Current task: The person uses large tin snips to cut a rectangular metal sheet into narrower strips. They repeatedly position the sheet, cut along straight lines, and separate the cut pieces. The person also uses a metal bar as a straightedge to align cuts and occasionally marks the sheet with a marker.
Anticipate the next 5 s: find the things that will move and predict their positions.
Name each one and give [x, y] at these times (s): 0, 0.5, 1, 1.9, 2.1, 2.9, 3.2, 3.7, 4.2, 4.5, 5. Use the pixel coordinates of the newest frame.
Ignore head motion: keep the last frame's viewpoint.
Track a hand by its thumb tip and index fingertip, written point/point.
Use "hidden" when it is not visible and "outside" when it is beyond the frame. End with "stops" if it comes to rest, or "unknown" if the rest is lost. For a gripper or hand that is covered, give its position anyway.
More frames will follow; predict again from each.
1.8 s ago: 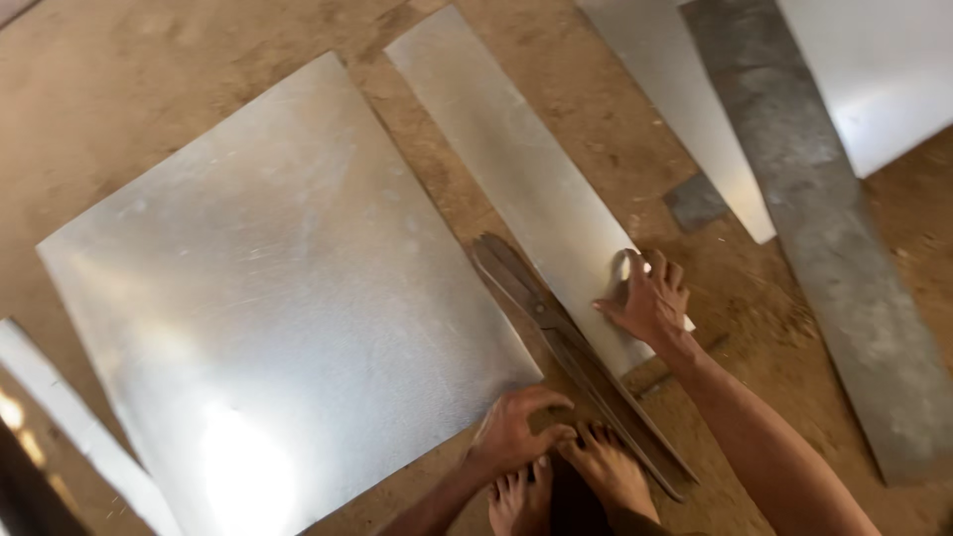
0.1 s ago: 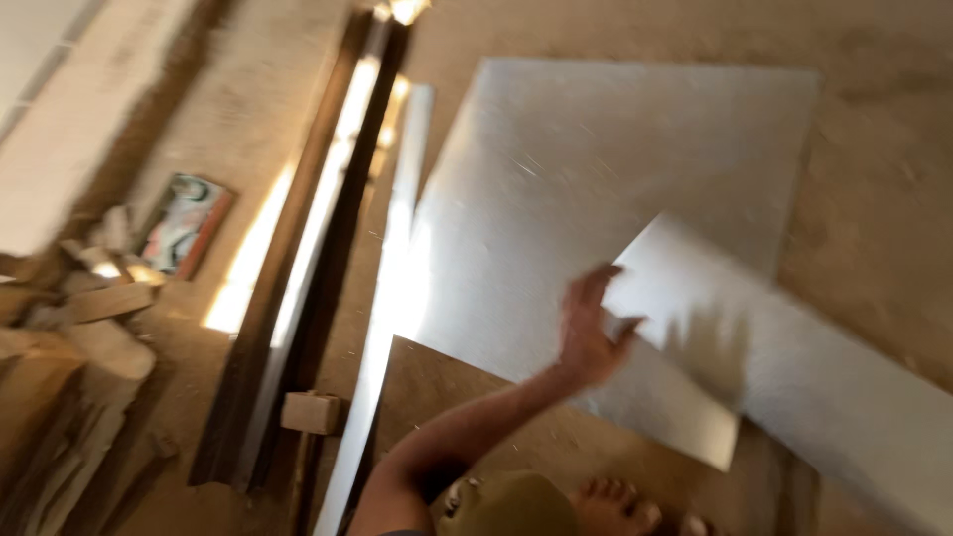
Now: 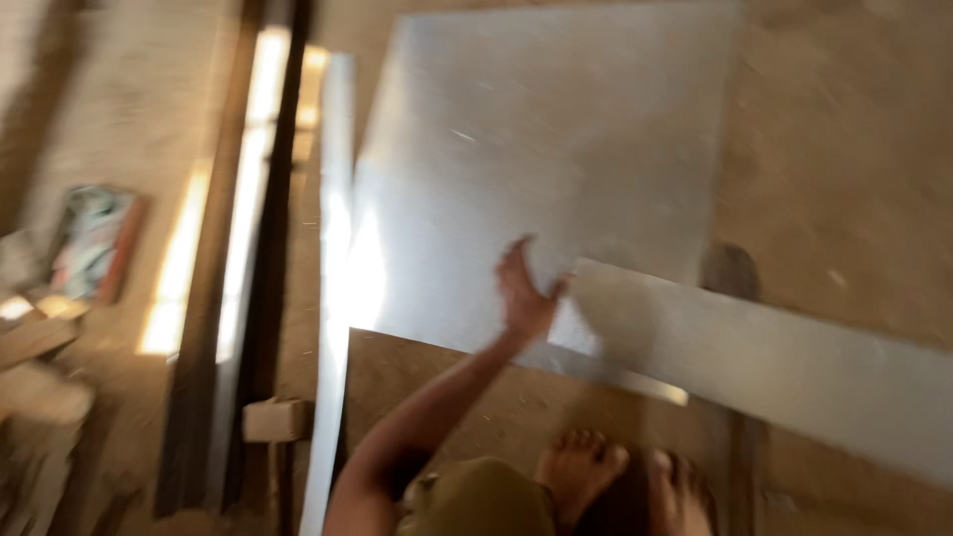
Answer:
wide shiny metal strip: [774, 372] [858, 372] outside [942, 369] [929, 371] [900, 354] [901, 350] [914, 353] [916, 358] [929, 363] [929, 363]
large tin snips: [742, 417] [742, 417] [770, 443] [779, 503] [792, 488] [780, 474] [775, 483] [772, 478] [772, 460] [765, 459] [749, 439]
small rectangular metal offcut: hidden hidden hidden hidden hidden hidden hidden hidden hidden [719, 335] [890, 531]
left hand: [569, 279]/[529, 238] [595, 367]/[581, 355] [719, 344]/[716, 319] [746, 367]/[734, 340] [744, 371]/[731, 338] [727, 377]/[714, 345] [734, 373]/[720, 348] [745, 369]/[730, 326] [743, 387]/[727, 354] [741, 351]/[713, 311] outside/[858, 483]
right hand: [670, 471]/[679, 445] [657, 498]/[664, 477] outside [681, 530]/outside [687, 518]/outside [684, 532]/[693, 535] outside [682, 530]/outside [690, 525]/outside [696, 529]/outside outside

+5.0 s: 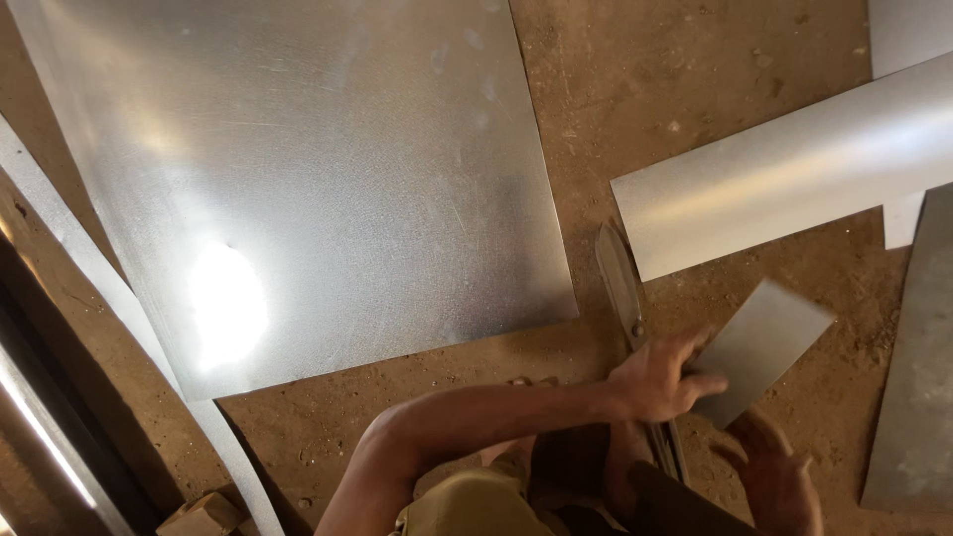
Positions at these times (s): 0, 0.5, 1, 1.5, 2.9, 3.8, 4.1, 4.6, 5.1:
small rectangular metal offcut: [759, 350] [785, 368] stops
large square metal sheet: [305, 171] [305, 171] [348, 156] [349, 127] [622, 130] [665, 93] [502, 81] [456, 73] [501, 105]
dark flat metal straightedge: [916, 365] [916, 365] [916, 365] [916, 365] [916, 365] hidden hidden outside hidden
left hand: [734, 385]/[727, 325] [473, 340]/[481, 337] [416, 343]/[425, 340] [425, 308]/[441, 323] [402, 275]/[404, 253] [381, 228]/[371, 226] [370, 300]/[364, 294] [371, 307]/[369, 307] [389, 302]/[387, 306]
right hand: [734, 417]/[709, 386] [809, 340]/[817, 325] [542, 267]/[574, 207] [575, 362]/[577, 357] [905, 188]/[877, 181] unknown

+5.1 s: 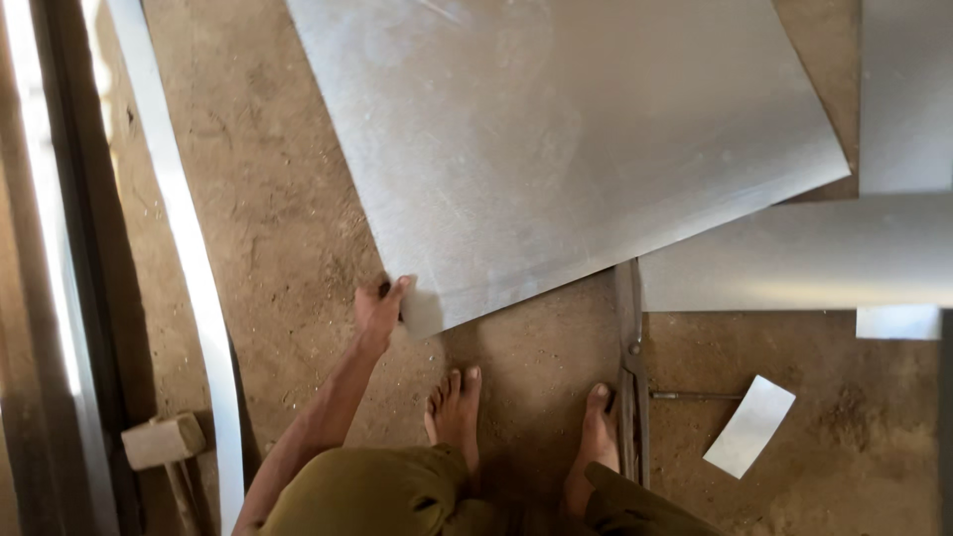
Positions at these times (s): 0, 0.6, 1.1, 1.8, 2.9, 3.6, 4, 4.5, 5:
large square metal sheet: [558, 127] [542, 118] [494, 91] [539, 118] stops
dark flat metal straightedge: hidden hidden [547, 84] [420, 136] [424, 136] [431, 169] stops
left hand: [409, 276]/[405, 281] [393, 266]/[388, 271] [382, 279]/[375, 272] [450, 328]/[430, 297] [446, 318]/[428, 293] [447, 322]/[430, 299] [445, 322]/[423, 301] [445, 323]/[431, 306] [442, 321]/[432, 307]
right hand: [713, 410]/[729, 394] [483, 356]/[461, 354] [548, 156]/[559, 172] [457, 134]/[473, 128] [456, 129]/[474, 125] [604, 344]/[638, 309] [622, 378]/[688, 354] [538, 354]/[559, 352] [530, 358]/[541, 347]

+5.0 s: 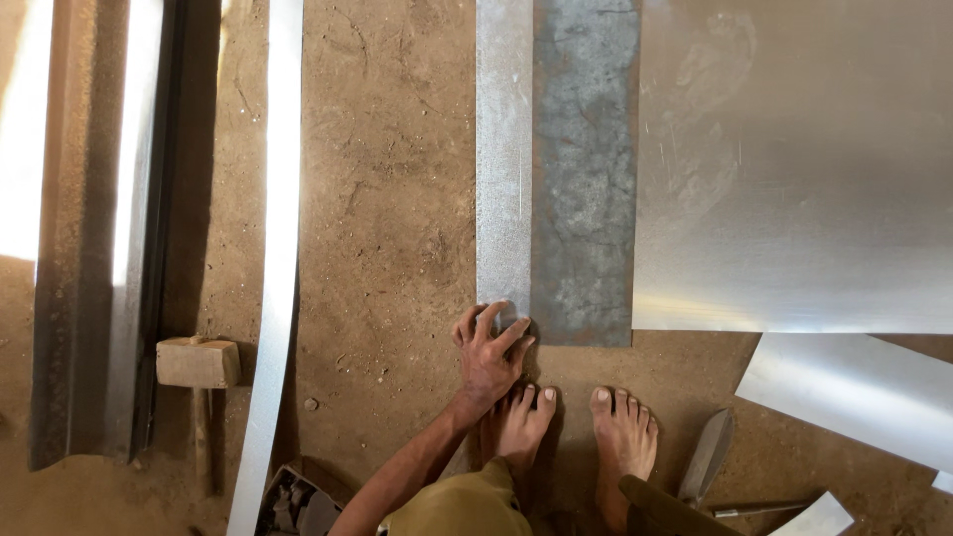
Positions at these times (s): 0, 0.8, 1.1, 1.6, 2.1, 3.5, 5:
dark flat metal straightedge: [585, 164] [585, 164] [585, 164] [585, 164] [585, 164] [592, 251] [593, 249]
thin pointed metal scriber: [759, 509] [759, 509] [759, 509] [774, 530] [835, 461] [656, 328] [656, 328]
left hand: [531, 342]/[526, 324] [527, 346]/[521, 327] [519, 344]/[502, 326] [525, 346]/[508, 327] [531, 347]/[513, 314] [538, 349]/[535, 327] [539, 348]/[536, 328]
right hand: [602, 403]/[613, 394] [611, 440]/[622, 424] outside outside/[719, 532] [659, 415]/[670, 409] [625, 336]/[650, 328] [625, 336]/[648, 327]

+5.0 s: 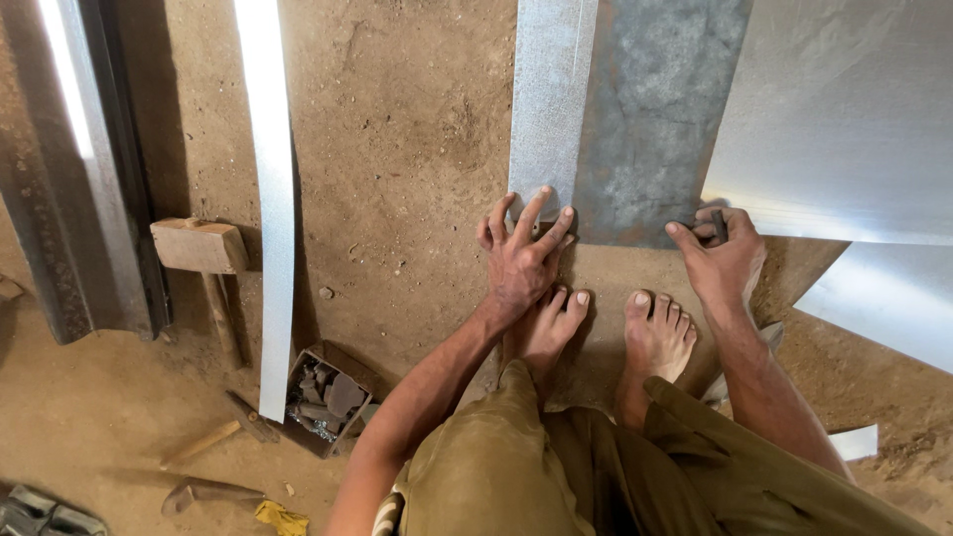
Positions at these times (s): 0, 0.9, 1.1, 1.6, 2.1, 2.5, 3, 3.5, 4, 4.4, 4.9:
dark flat metal straightedge: [658, 119] [659, 103] [658, 103] [656, 120] [657, 110] [656, 114] [658, 64] [663, 19] outside outside outside
thin pointed metal scriber: [718, 225] [715, 222] [714, 222] [717, 223] [715, 224] [713, 223] [711, 221] [706, 223] [887, 8] outside outside
left hand: [570, 240]/[568, 217] [568, 240]/[568, 216] [568, 240]/[568, 214] [561, 262]/[556, 231] [564, 263]/[567, 235] [559, 267]/[562, 244] [573, 202]/[535, 85] [577, 203]/[532, 84] outside outside outside
right hand: [672, 229]/[702, 220] [670, 227]/[702, 217] [669, 226]/[703, 217] [672, 228]/[704, 219] [670, 228]/[703, 219] [669, 228]/[701, 219] [667, 225]/[705, 213] [666, 222]/[706, 209] outside outside outside

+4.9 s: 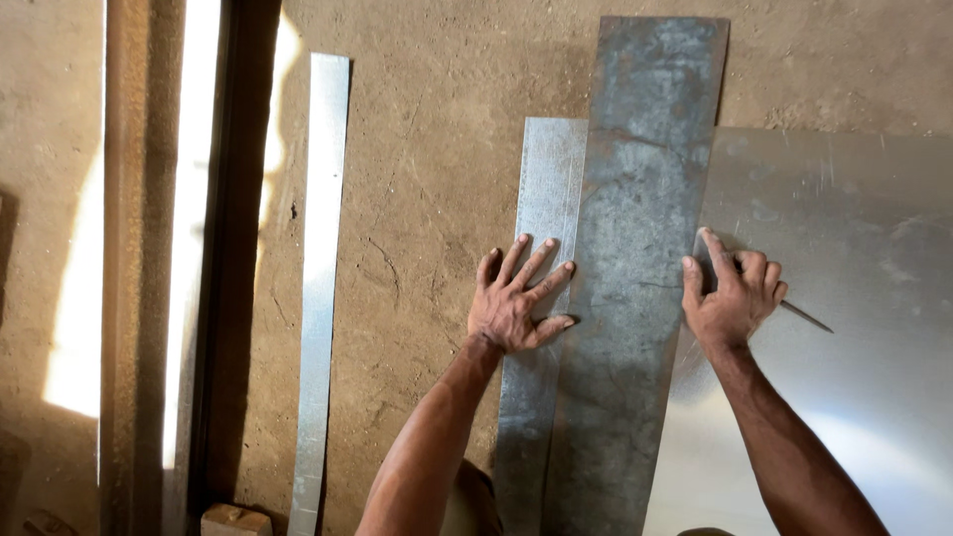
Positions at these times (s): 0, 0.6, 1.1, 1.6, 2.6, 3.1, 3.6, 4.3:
dark flat metal straightedge: [633, 275] [624, 379] [585, 439] stops
thin pointed metal scriber: [789, 308] [731, 408] [678, 501] outside [574, 366] [620, 339] [685, 300] hidden
left hand: [577, 324]/[572, 263] [647, 424]/[618, 367] [674, 473]/[649, 423] [678, 385]/[642, 345] [674, 317]/[626, 277] [671, 311]/[609, 272] [669, 317]/[611, 276] [475, 518]/[496, 483]

